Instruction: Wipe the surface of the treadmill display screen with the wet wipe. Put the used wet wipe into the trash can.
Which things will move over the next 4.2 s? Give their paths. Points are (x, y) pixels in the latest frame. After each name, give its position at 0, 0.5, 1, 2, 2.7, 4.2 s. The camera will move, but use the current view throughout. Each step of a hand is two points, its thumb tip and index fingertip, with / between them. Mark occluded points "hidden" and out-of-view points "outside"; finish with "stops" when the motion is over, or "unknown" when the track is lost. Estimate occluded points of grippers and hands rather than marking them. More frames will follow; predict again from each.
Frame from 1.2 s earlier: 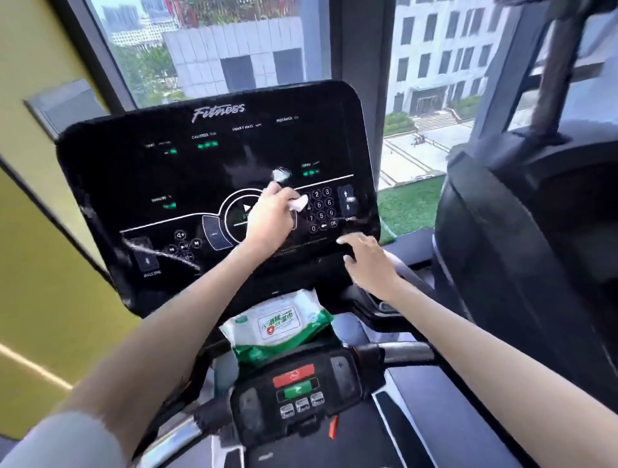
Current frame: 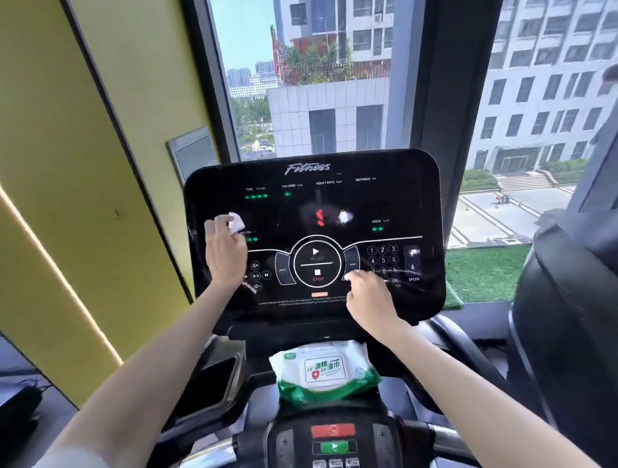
white wet wipe: (235, 223) (274, 201) (395, 223) (360, 207) (401, 295) hidden
left hand: (231, 237)/(232, 223) (277, 214)/(272, 199) (384, 230)/(397, 229) (349, 228)/(355, 210) (393, 291)/(409, 284) unknown
right hand: (358, 292)/(348, 281) (363, 271)/(355, 245) (411, 264)/(404, 243) (408, 279)/(400, 254) (421, 306)/(424, 286) unknown

